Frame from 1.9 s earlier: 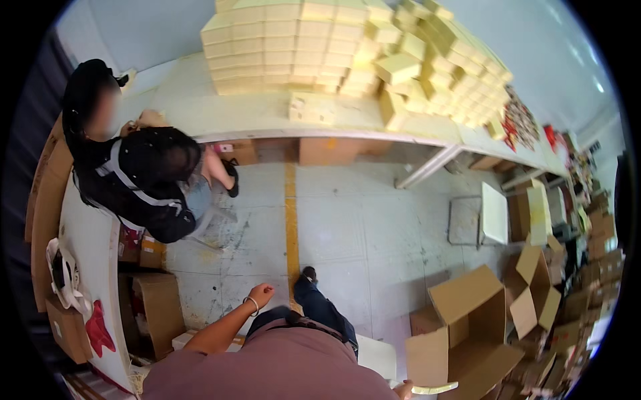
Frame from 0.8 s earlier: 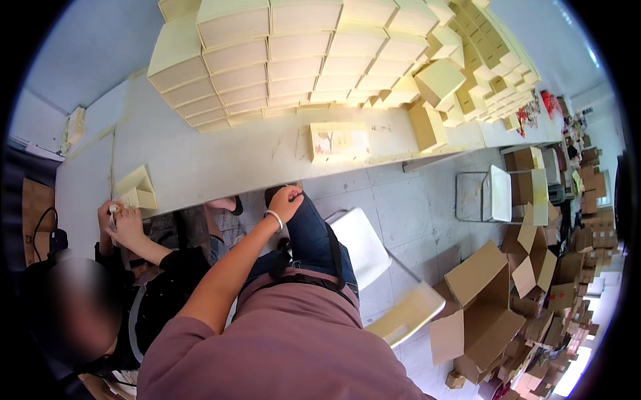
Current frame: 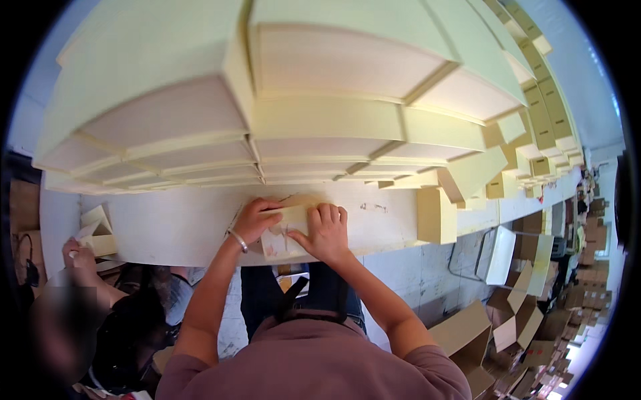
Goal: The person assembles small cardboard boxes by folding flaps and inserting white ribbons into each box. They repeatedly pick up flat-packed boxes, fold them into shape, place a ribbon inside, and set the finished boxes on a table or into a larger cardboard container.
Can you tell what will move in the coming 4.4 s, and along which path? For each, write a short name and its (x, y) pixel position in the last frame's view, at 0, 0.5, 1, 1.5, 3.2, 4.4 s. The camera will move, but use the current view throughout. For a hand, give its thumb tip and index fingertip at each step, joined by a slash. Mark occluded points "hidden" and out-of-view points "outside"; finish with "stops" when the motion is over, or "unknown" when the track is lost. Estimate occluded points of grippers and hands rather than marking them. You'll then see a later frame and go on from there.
pale yellow gift box: (295, 230) (294, 230) (289, 247) (291, 248) (288, 224) (287, 220)
white satin ribbon: hidden hidden hidden hidden (433, 261) (298, 220)
left hand: (280, 217)/(279, 209) (266, 198)/(262, 191) (265, 261)/(279, 215) (260, 265)/(278, 216) (297, 225)/(307, 210) (265, 215)/(267, 220)
right hand: (293, 233)/(313, 210) (323, 259)/(319, 255) (323, 277)/(314, 274) (321, 289)/(314, 279) (470, 274)/(459, 267) (294, 226)/(293, 220)

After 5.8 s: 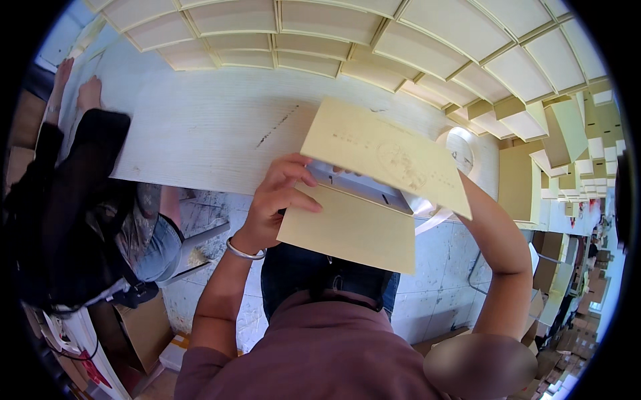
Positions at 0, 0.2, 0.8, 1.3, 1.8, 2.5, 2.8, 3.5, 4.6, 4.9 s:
pale yellow gift box: (361, 190) (362, 188) (380, 157) (409, 149) (423, 153) (399, 156) (408, 156) (400, 149) stops
white satin ribbon: (441, 190) (439, 208) (350, 168) (419, 171) (511, 195) (381, 257) (423, 176) (398, 212) stops
left hand: (320, 222)/(319, 212) (320, 218)/(318, 209) (297, 187)/(289, 183) (196, 230)/(190, 233) (378, 172)/(392, 170) (355, 176)/(354, 128) (351, 173)/(347, 144) (331, 176)/(329, 155) stops
right hand: (358, 163)/(348, 152) (353, 165)/(342, 156) (364, 172)/(349, 164) (518, 163)/(508, 143) (560, 183)/(554, 155) (372, 231)/(377, 224) (419, 178)/(422, 176) (381, 172)/(383, 168) (387, 173)/(380, 164) (377, 176)/(371, 172)

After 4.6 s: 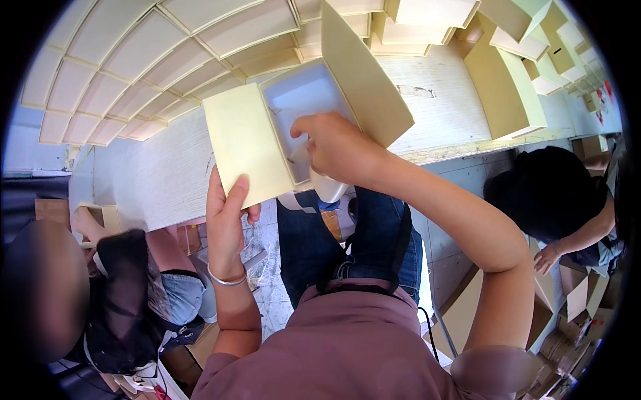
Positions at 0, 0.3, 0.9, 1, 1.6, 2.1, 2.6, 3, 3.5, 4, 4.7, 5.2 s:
pale yellow gift box: (306, 120) (304, 118) (304, 115) (320, 121) (346, 112) (269, 155) (150, 194) (136, 160) stops
white satin ribbon: (322, 182) (321, 184) (311, 179) (260, 199) (315, 185) (259, 245) (212, 256) (184, 217) (155, 222) stops
pale yellow gift box: (508, 16) (508, 16) (508, 16) (508, 16) (508, 16) (508, 16) (508, 16) (508, 16) (508, 16) (546, 14) (304, 142) (307, 137)
left hand: (242, 176)/(240, 155) (240, 174)/(240, 155) (264, 178)/(259, 169) (253, 204)/(248, 201) (344, 211)/(345, 213) (270, 285)/(269, 287) (233, 290)/(235, 291) (218, 274)/(218, 272) (241, 248)/(225, 242) (337, 244)/(335, 237) (278, 184)/(243, 157) (277, 178)/(259, 182)
right hand: (311, 145)/(302, 140) (303, 153)/(300, 151) (300, 141)/(300, 135) (317, 107)/(315, 105) (388, 182)/(387, 158) (306, 219)/(301, 213) (197, 203)/(194, 200) (166, 172)/(162, 161) (537, 11)/(556, 21) (563, 30)/(564, 35) (348, 94)/(345, 73) (365, 154)/(384, 158)

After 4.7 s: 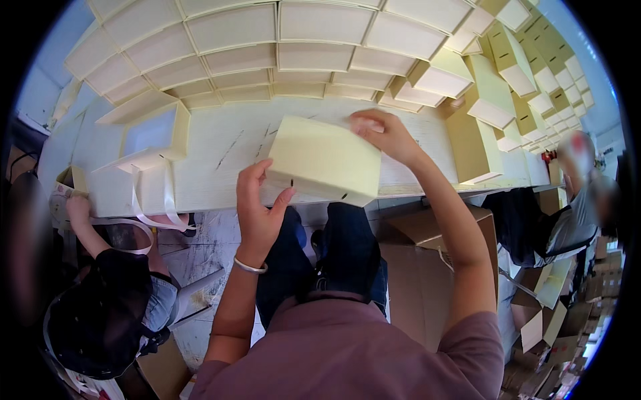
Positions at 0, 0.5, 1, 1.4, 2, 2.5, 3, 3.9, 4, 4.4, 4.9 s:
pale yellow gift box: (324, 160) (322, 158) (328, 170) (322, 174) (330, 175) (318, 175) (315, 170) (328, 149) stops
white satin ribbon: hidden hidden hidden hidden hidden (315, 180) (312, 172) (364, 150) (364, 138) (370, 95) (484, 198)
left hand: (292, 191)/(269, 161) (287, 188)/(268, 189) (304, 195)/(265, 154) (293, 179)/(268, 152) (291, 195)/(276, 158) (283, 102)/(285, 111) (300, 92)/(303, 88) (265, 181)/(274, 152) (241, 138)/(243, 90) (299, 83)/(314, 112) (302, 204)/(304, 157)
right hand: (360, 131)/(358, 114) (362, 180)/(375, 185) (383, 148)/(384, 137) (363, 171)/(368, 145) (372, 154)/(372, 152) (378, 216)/(357, 207) (374, 170)/(362, 165) (388, 113)/(370, 119) (373, 103)/(365, 112) (424, 81)/(413, 92) (581, 109)/(577, 115)

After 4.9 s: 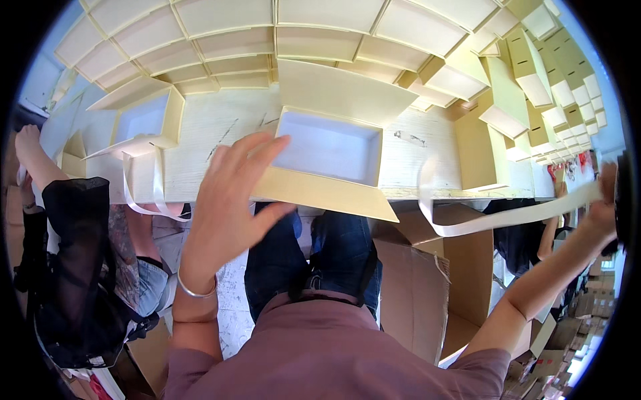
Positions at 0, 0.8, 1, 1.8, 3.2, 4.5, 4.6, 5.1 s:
pale yellow gift box: (330, 148) (305, 203) (303, 203) (321, 154) (303, 159) (288, 159) stops
white satin ribbon: (491, 218) (368, 213) (362, 213) (309, 158) (292, 128) (305, 142) (305, 142) (299, 140)
left hand: (289, 206)/(295, 156) (261, 242)/(261, 226) (260, 239)/(262, 225) (201, 193)/(198, 192) (241, 197)/(255, 199) (241, 206)/(228, 212) (240, 207)/(227, 212) (244, 207)/(215, 194)
right hand: (608, 142)/(603, 147) (311, 188)/(295, 190) (301, 193)/(289, 195) (341, 158)/(320, 141) (312, 158)/(313, 157) (316, 191)/(316, 192) (315, 191)/(315, 192) (297, 193)/(292, 195)

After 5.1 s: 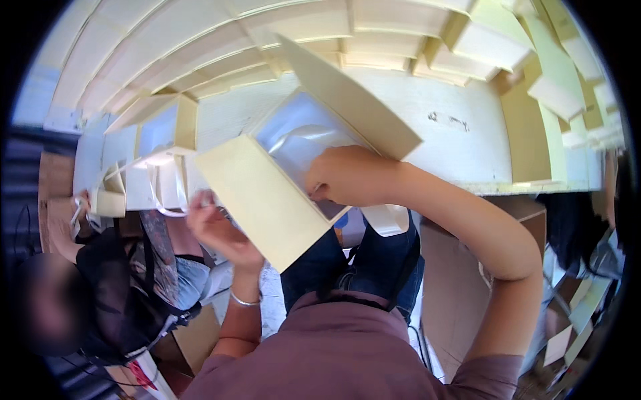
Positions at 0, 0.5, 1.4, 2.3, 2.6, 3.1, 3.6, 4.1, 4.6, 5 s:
pale yellow gift box: (301, 160) (298, 159) (309, 152) (208, 135) (182, 128) stops
white satin ribbon: (311, 138) (316, 143) (337, 200) (223, 229) (206, 216) (195, 193) stops
pale yellow gift box: (554, 80) (554, 80) (554, 80) (554, 80) (554, 80) (554, 80) (560, 86) (599, 122) (335, 190) (297, 160)
left hand: (257, 215)/(227, 203) (322, 210)/(313, 192) (331, 217)/(327, 217) (239, 274)/(241, 276) (218, 266)/(221, 268) (262, 257)/(255, 248) (347, 239)/(350, 236) (374, 269)/(374, 254) (326, 215)/(284, 148) (272, 143)/(295, 120)
right hand: (320, 194)/(315, 195) (336, 196)/(329, 194) (397, 204)/(370, 180) (274, 152)/(257, 150) (221, 150)/(219, 144) (426, 120)/(449, 91) (529, 66)/(553, 55) unknown

